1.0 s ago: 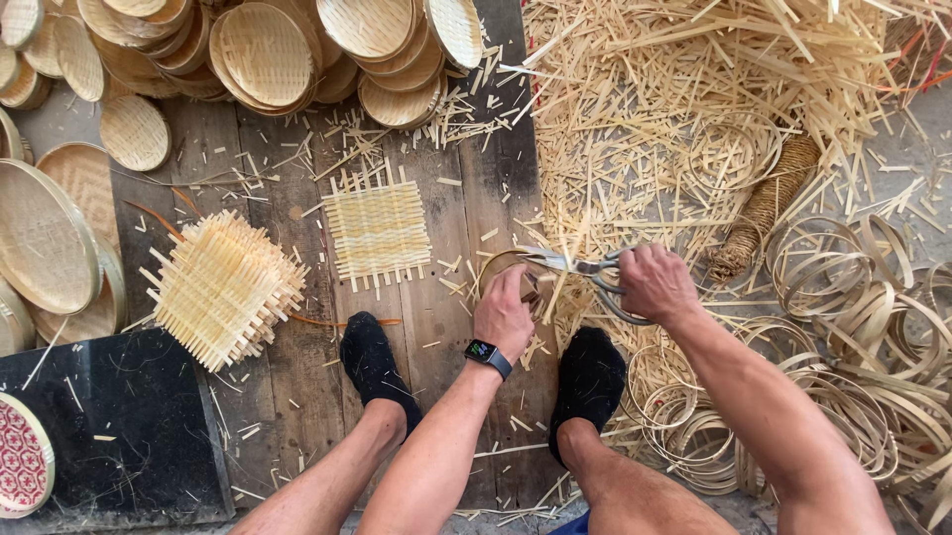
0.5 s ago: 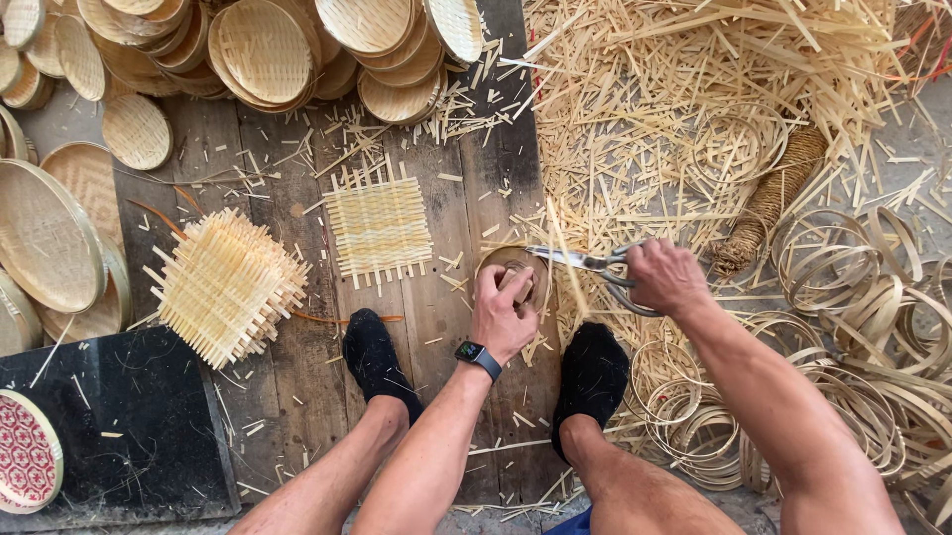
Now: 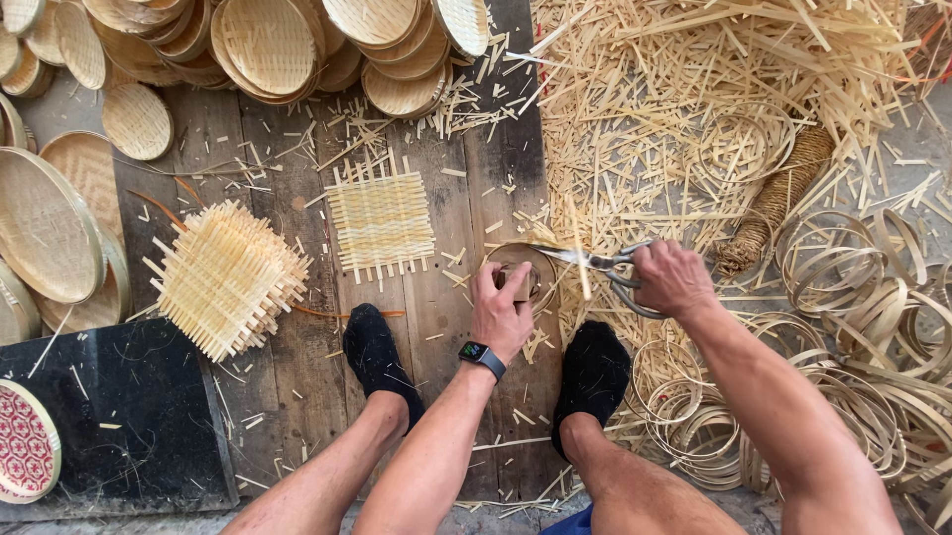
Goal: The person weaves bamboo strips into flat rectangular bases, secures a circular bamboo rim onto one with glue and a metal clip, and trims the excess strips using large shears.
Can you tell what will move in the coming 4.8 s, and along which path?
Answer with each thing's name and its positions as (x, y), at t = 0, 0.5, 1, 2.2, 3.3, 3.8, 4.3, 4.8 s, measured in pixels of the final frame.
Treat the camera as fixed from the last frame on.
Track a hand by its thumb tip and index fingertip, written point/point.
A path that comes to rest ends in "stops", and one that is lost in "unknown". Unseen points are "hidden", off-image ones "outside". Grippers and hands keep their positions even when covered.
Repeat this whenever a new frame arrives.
large metal shears: (598, 263) (590, 268) (615, 243) (606, 287) (628, 246) stops
small round bamboo-rimmed base: (518, 278) (518, 282) (521, 281) (526, 283) (538, 293) stops
small wooden block: (515, 281) (517, 286) (520, 291) (524, 293) (536, 300) (529, 292) (534, 303) (534, 303)
thin bamboo strip: hidden (554, 319) (554, 319) (554, 319) (554, 319) (554, 319) (548, 325) (525, 285)
left hand: (520, 304)/(524, 268) (518, 299)/(534, 278) (536, 309)/(529, 266) (536, 296)/(527, 268) (510, 293)/(503, 282) (501, 284)/(496, 277) (508, 308)/(512, 307) (521, 285)/(517, 279)
right hand: (638, 269)/(651, 265) (633, 282)/(643, 269) (616, 274)/(650, 255) (609, 308)/(640, 293) (559, 275)/(563, 272) (562, 281)/(565, 283) (556, 303)/(559, 306) (537, 307)/(549, 302)

